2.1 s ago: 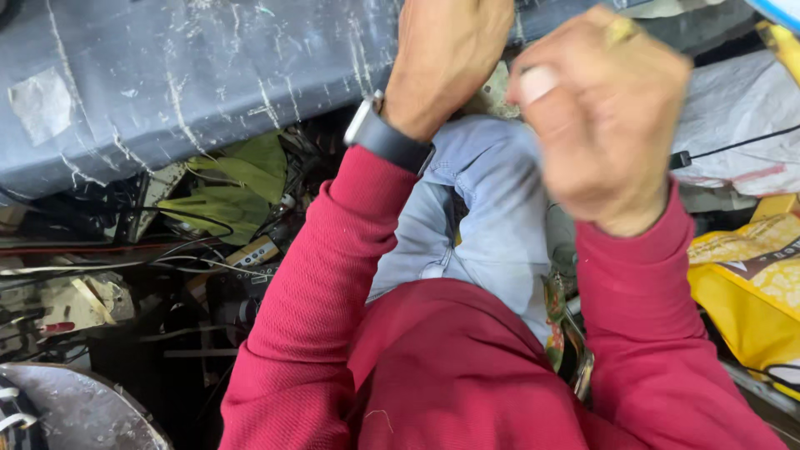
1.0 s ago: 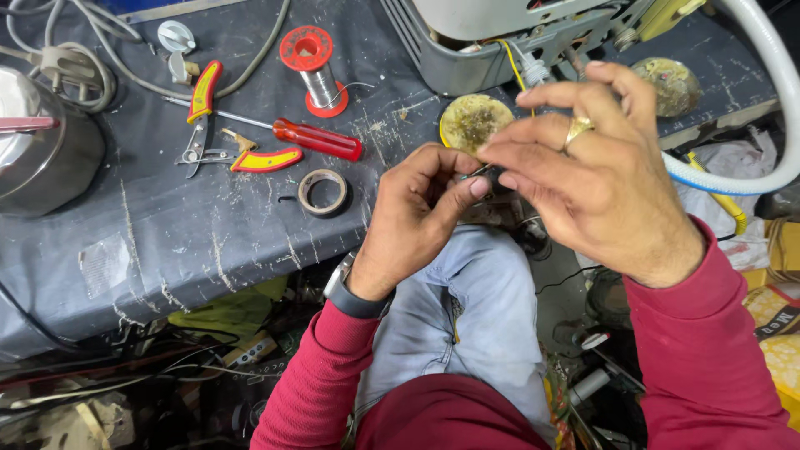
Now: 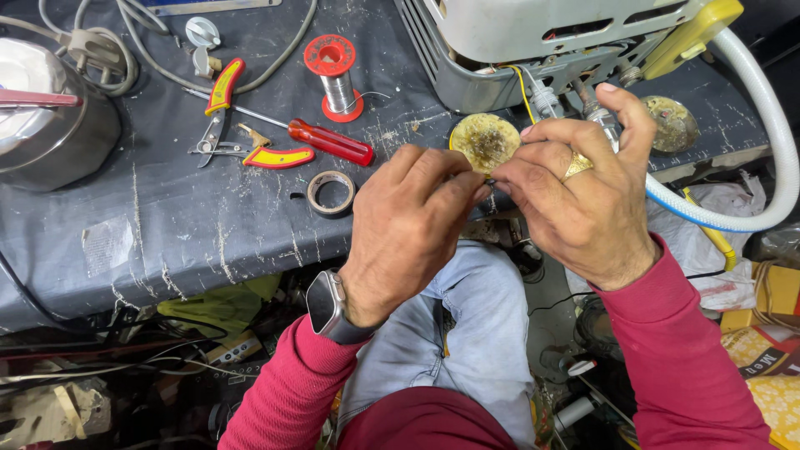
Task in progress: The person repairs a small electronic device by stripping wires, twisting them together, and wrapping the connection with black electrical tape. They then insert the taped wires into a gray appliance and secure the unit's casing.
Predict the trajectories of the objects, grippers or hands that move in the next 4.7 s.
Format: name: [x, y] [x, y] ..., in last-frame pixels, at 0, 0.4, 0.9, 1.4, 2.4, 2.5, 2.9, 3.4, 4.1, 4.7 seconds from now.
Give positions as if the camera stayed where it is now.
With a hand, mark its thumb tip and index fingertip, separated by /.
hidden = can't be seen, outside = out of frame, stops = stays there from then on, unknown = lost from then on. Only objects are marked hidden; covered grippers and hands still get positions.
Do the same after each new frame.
yellow and gray wire pair with teal tip: [526, 110] [530, 108] [525, 106] [524, 103] [531, 80] [529, 71] [540, 93] [524, 80] [528, 84] [525, 101]
gray appliance casing cover: [556, 25] [556, 25] [556, 25] [556, 25] [556, 25] [556, 25] outside outside outside [528, 7]
left hand: [479, 197]/[478, 175] [480, 200]/[479, 176] [482, 203]/[474, 170] [470, 194]/[478, 170] [513, 157]/[511, 128] [523, 135]/[525, 110] [509, 99]/[512, 88] [512, 115]/[511, 96] [503, 124]/[509, 100] [482, 154]/[477, 132]
right hand: [503, 175]/[504, 171] [504, 176]/[505, 167] [501, 177]/[503, 172] [496, 179]/[500, 176] [531, 149]/[529, 146] [544, 131]/[544, 115] [574, 7]/outside [572, 15]/outside [570, 19]/outside [542, 134]/[576, 63]

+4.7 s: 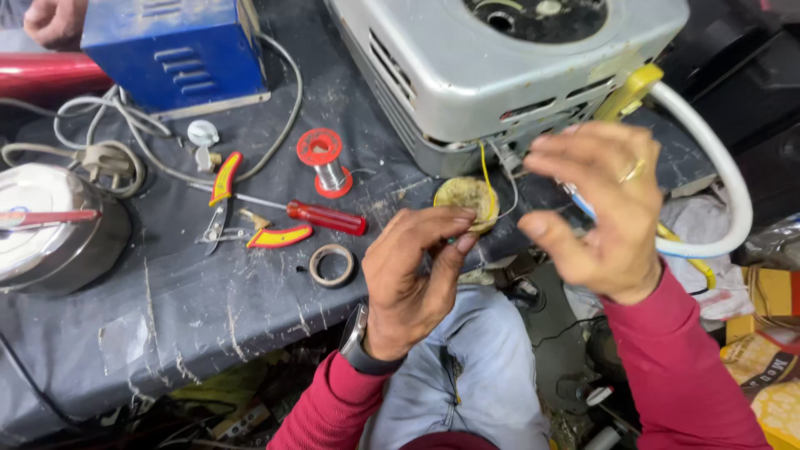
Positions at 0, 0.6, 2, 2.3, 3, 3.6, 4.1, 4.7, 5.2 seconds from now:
yellow and gray wire pair with teal tip: [495, 198] [489, 186] [467, 213] [464, 211] [510, 208] [510, 208] [510, 208] [510, 208] [504, 206]
yellow tin of soldering flux: [465, 204] [465, 204] [465, 204] [486, 229] [193, 280] stops
roll of black electrical tape: [332, 265] [332, 265] [332, 265] [332, 265] [320, 273] [309, 279] [310, 315] [61, 351] [95, 334]
left hand: [466, 233]/[459, 220] [448, 265]/[447, 242] [424, 258]/[414, 240] [414, 265]/[409, 248] [414, 294]/[406, 253] [288, 326]/[267, 326] [315, 335]/[285, 297] [56, 352]/[31, 347] [82, 340]/[28, 349]
right hand: [515, 212]/[535, 153] [466, 255]/[457, 246] [445, 245]/[507, 195] [463, 252]/[530, 212] [238, 337]/[203, 269] [320, 295]/[321, 281] [329, 338]/[328, 323] [432, 298]/[463, 279] [490, 208]/[513, 187]

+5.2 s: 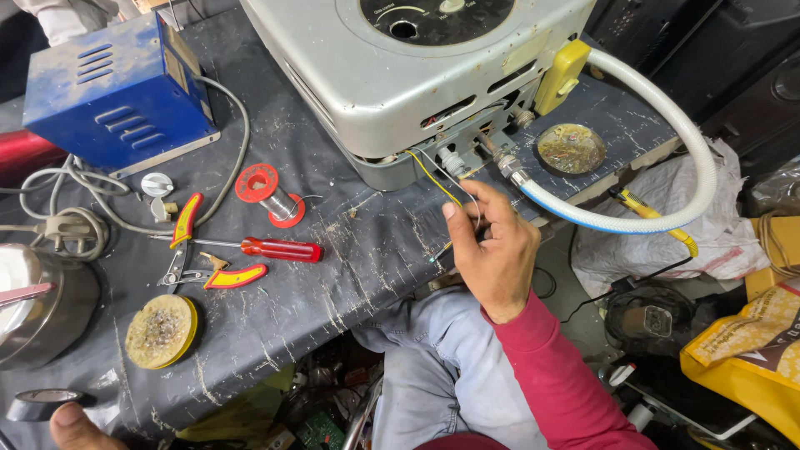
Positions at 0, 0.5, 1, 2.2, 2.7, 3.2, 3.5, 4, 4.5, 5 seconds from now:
yellow and gray wire pair with teal tip: [460, 202] [483, 187] [475, 174] [467, 109] [488, 118] [460, 102] [454, 102] [469, 109] [487, 141] [478, 156]
gray appliance casing cover: [419, 60] [419, 60] [419, 60] [418, 47] [407, 37] [412, 38] [411, 36] [419, 34] [419, 25] [421, 27]
left hand: [81, 392]/[31, 408] [137, 337]/[94, 342] [427, 169]/[429, 129] [382, 136]/[367, 102] [392, 121]/[372, 101] [391, 124]/[349, 76] [388, 123]/[335, 76] [395, 124]/[339, 71] [403, 127]/[325, 72] [416, 145]/[328, 68]
right hand: [446, 207]/[465, 182] [475, 190]/[493, 173] [477, 180]/[486, 167] [482, 96]/[504, 100] [480, 124]/[493, 106] [468, 103]/[477, 98] [462, 100]/[467, 95] [465, 116]/[461, 113] [488, 151]/[498, 120] [482, 166]/[476, 150]

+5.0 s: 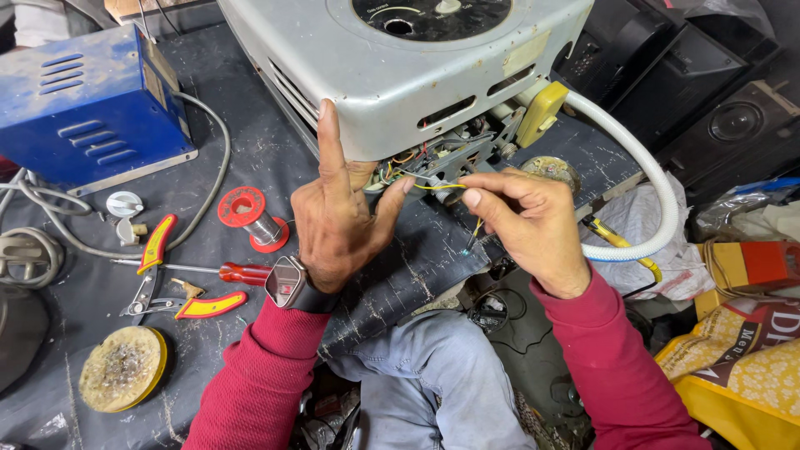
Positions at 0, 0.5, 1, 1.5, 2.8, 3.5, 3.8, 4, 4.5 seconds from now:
yellow and gray wire pair with teal tip: [462, 186] [421, 179] [427, 163] [428, 164] [392, 162] [395, 155] [407, 148] [405, 149] [468, 141]
gray appliance casing cover: [406, 63] [409, 60] [404, 57] [401, 64] [405, 26] [404, 25] [405, 25] stops
left hand: [403, 176]/[319, 103] [409, 177]/[311, 94] [415, 182]/[301, 87] [413, 181]/[303, 82] [380, 149]/[293, 74] [372, 145]/[296, 75] [376, 141]/[272, 69] [380, 145]/[274, 64] [381, 133]/[300, 57]
right hand: [467, 196]/[461, 181] [429, 183]/[427, 161] [433, 162]/[442, 147] [439, 164]/[445, 146] [411, 162]/[412, 141] [516, 128]/[503, 118] [436, 126]/[427, 118] [421, 133]/[410, 121] [517, 155]/[521, 154]

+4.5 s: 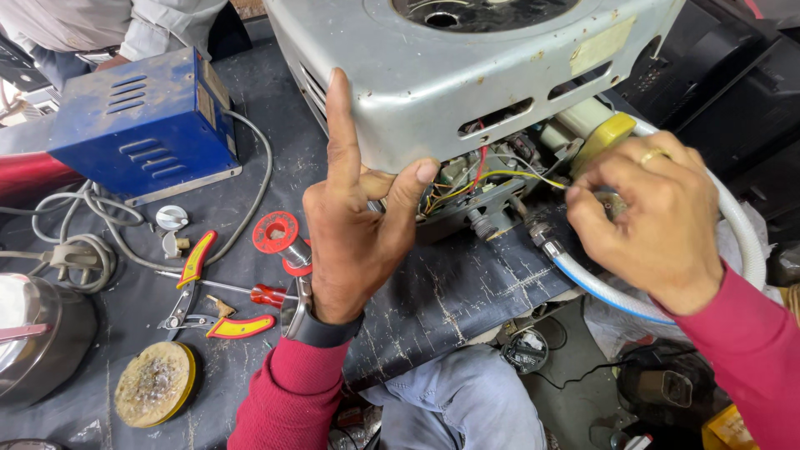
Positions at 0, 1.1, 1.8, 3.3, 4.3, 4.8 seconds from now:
yellow and gray wire pair with teal tip: [519, 174] [490, 231] [512, 210] [507, 175] [507, 175] [523, 180]
gray appliance casing cover: [462, 63] [467, 42] [465, 37] [412, 14] [444, 86] [438, 86]
left hand: [427, 169]/[347, 89] [398, 173]/[303, 78] [415, 169]/[334, 70] [430, 180]/[362, 86] [423, 181]/[329, 113] [432, 176]/[337, 109]
right hand: [575, 193]/[580, 192] [483, 289]/[494, 289] [512, 288]/[521, 279] [407, 381]/[397, 378] [553, 180]/[552, 155] [564, 172]/[574, 172]

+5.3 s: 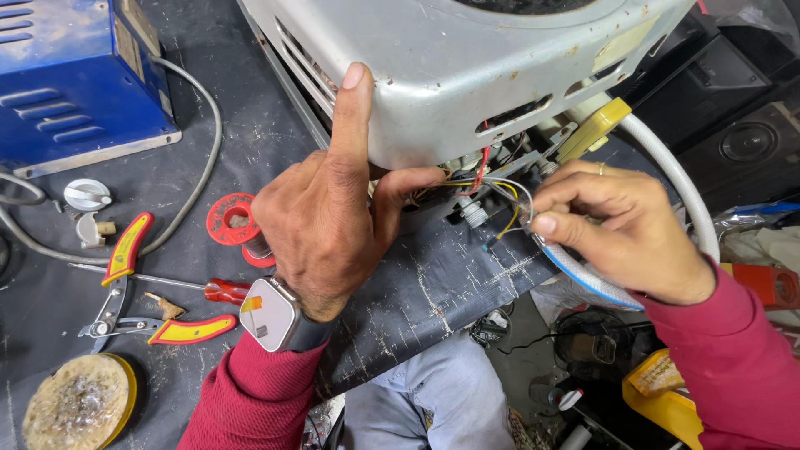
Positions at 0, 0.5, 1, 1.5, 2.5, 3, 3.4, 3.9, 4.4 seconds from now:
yellow and gray wire pair with teal tip: [512, 190] [515, 199] [481, 182] [481, 182] [481, 182] [481, 182] [481, 182] [481, 182] [510, 143]
gray appliance casing cover: [462, 60] [466, 20] [458, 10] [466, 24] [483, 66] [463, 64] [454, 70] [470, 79] [470, 95]
left hand: [434, 171]/[343, 80] [425, 161]/[317, 56] [419, 150]/[298, 39] [361, 158]/[251, 54] [378, 179]/[272, 78] [390, 156]/[272, 68] [390, 166]/[273, 72] [386, 168]/[276, 76] [390, 168]/[285, 77]
right hand: [537, 221]/[532, 209] [544, 245]/[546, 231] [578, 153]/[590, 99] [584, 196]/[594, 129] [536, 207]/[540, 163] [507, 150]/[492, 146] [506, 143]/[496, 137] [531, 166]/[530, 153] [521, 170]/[558, 138]

